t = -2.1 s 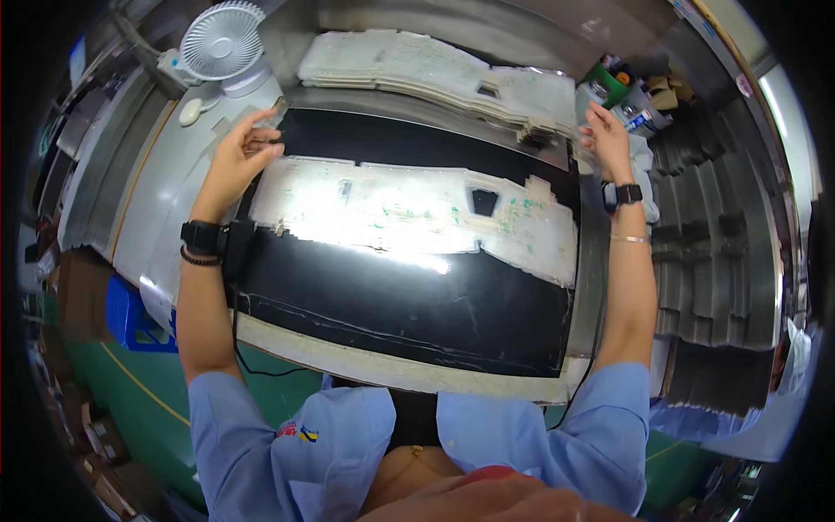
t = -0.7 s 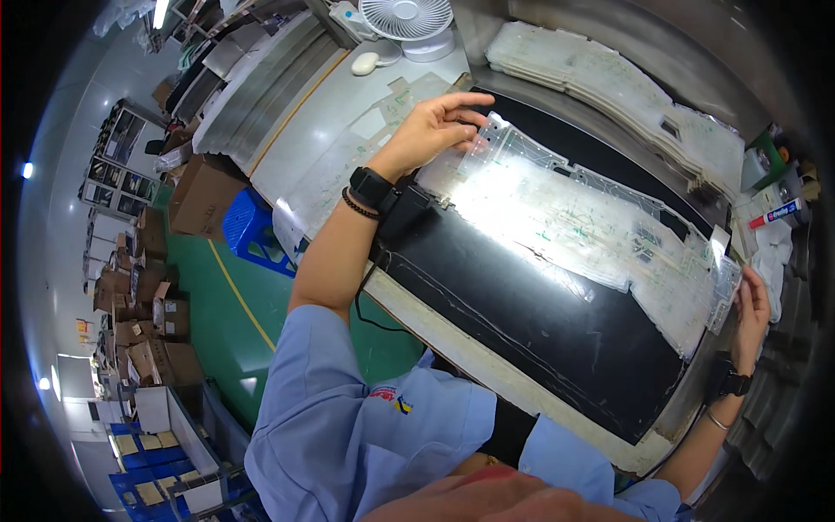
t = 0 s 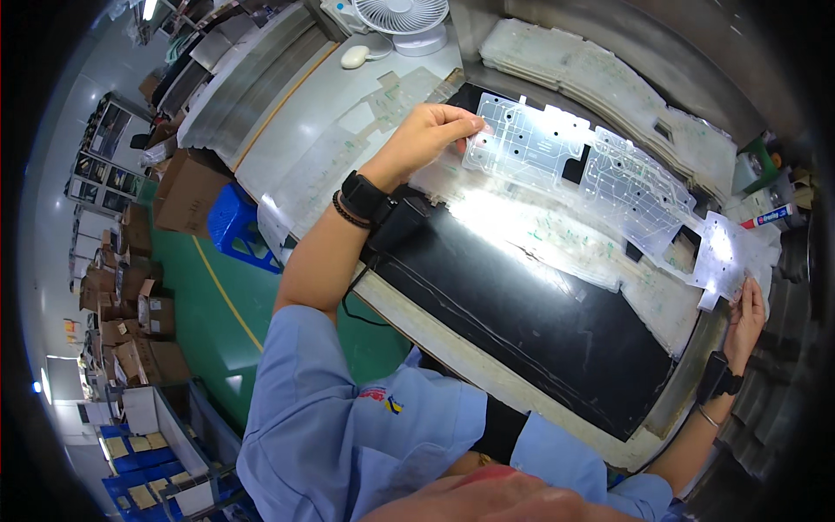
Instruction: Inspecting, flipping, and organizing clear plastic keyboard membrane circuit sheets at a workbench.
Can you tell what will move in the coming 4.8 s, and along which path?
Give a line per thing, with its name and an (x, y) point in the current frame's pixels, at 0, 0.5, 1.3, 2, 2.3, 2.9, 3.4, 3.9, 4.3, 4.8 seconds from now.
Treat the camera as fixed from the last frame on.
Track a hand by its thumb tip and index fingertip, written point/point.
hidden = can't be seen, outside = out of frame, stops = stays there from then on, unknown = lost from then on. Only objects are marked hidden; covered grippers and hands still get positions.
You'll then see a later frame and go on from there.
clear keyboard membrane circuit sheet: (618, 185) (622, 188) (604, 171) (568, 177) (568, 177) (569, 181) (567, 181) (566, 178) (624, 102) (617, 88)
left hand: (478, 124)/(486, 132) (479, 124)/(489, 134) (458, 112)/(470, 121) (413, 87)/(421, 92) (412, 85)/(421, 91) (411, 84)/(419, 87) (414, 85)/(423, 89) (418, 82)/(425, 90) (423, 67)/(421, 44) (460, 172)/(468, 108)
right hand: (748, 287)/(745, 274) (746, 285)/(744, 273) (737, 282)/(733, 271) (710, 284)/(706, 263) (711, 283)/(706, 262) (704, 282)/(700, 268) (708, 284)/(705, 265) (710, 280)/(707, 262) (740, 219)/(738, 208) (698, 269)/(715, 235)

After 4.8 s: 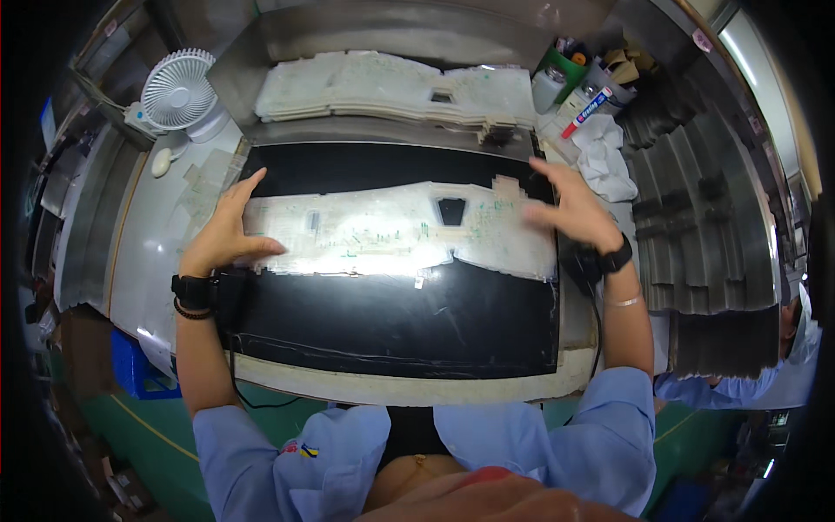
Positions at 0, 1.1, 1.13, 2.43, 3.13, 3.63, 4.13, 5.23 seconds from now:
clear keyboard membrane circuit sheet: (395, 231) (400, 208) (400, 207) (424, 166) (382, 167) (382, 172) (381, 183) (396, 168)
left hand: (272, 233)/(258, 171) (257, 188)/(262, 154) (259, 188)/(266, 155) (266, 187)/(282, 188) (228, 173)/(240, 172) (212, 171)/(224, 170) (211, 170)/(223, 170) (228, 174)/(234, 172)
right hand: (532, 196)/(537, 159) (579, 188)/(571, 173) (579, 193)/(571, 179) (600, 181)/(594, 171) (571, 193)/(562, 179) (557, 205)/(546, 185) (557, 206)/(547, 187) (567, 200)/(564, 195)

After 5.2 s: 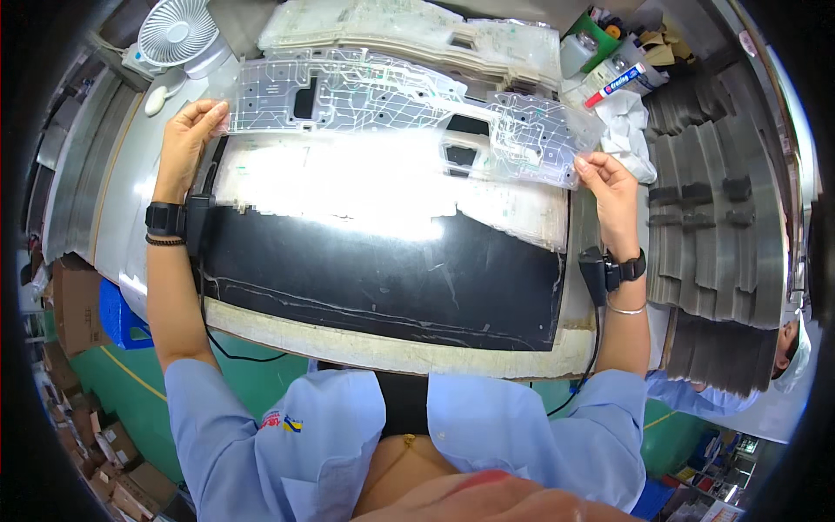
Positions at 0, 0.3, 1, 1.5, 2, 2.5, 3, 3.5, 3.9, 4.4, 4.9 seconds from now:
clear keyboard membrane circuit sheet: (398, 107) (385, 113) (384, 138) (387, 128) (386, 102) (387, 110) (385, 118) (379, 124) (382, 155) stops
left hand: (216, 109)/(222, 107) (209, 106)/(217, 107) (210, 110)/(218, 110) (212, 108)/(219, 106) (194, 100)/(201, 93) (198, 105)/(205, 98) (200, 104)/(207, 98) (197, 108)/(203, 100) stops
right hand: (584, 165)/(580, 160) (578, 166)/(571, 157) (558, 180)/(569, 137) (519, 217)/(512, 173) (525, 185)/(553, 133) (541, 170)/(553, 134) (549, 161)/(544, 145) (542, 169)/(535, 151) (524, 220)/(513, 198) (531, 225)/(518, 201) (530, 212)/(519, 187)

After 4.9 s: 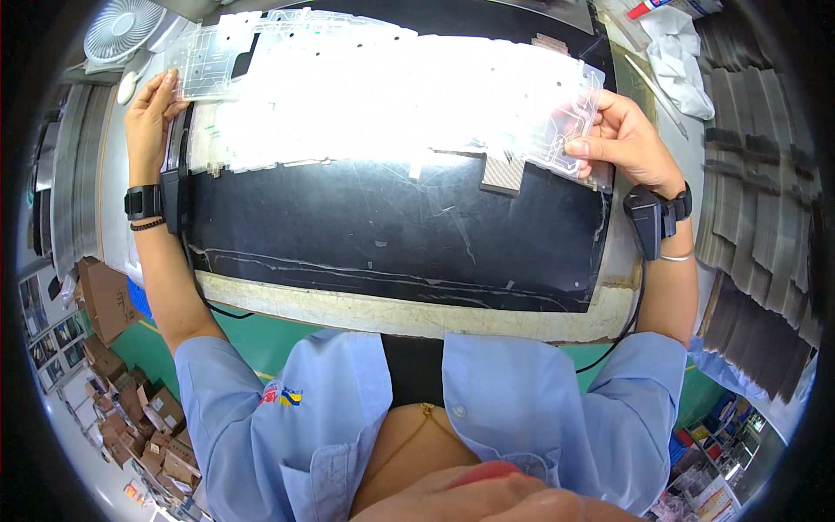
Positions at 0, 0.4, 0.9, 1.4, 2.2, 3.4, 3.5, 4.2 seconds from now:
clear keyboard membrane circuit sheet: (376, 81) (373, 55) hidden hidden hidden hidden hidden hidden
clear keyboard membrane circuit sheet: hidden hidden (391, 104) (391, 104) (388, 67) outside (403, 7) (420, 17)
left hand: (169, 81)/(176, 70) (150, 87)/(160, 81) unknown
right hand: (573, 143)/(557, 110) (605, 132)/(596, 121) unknown

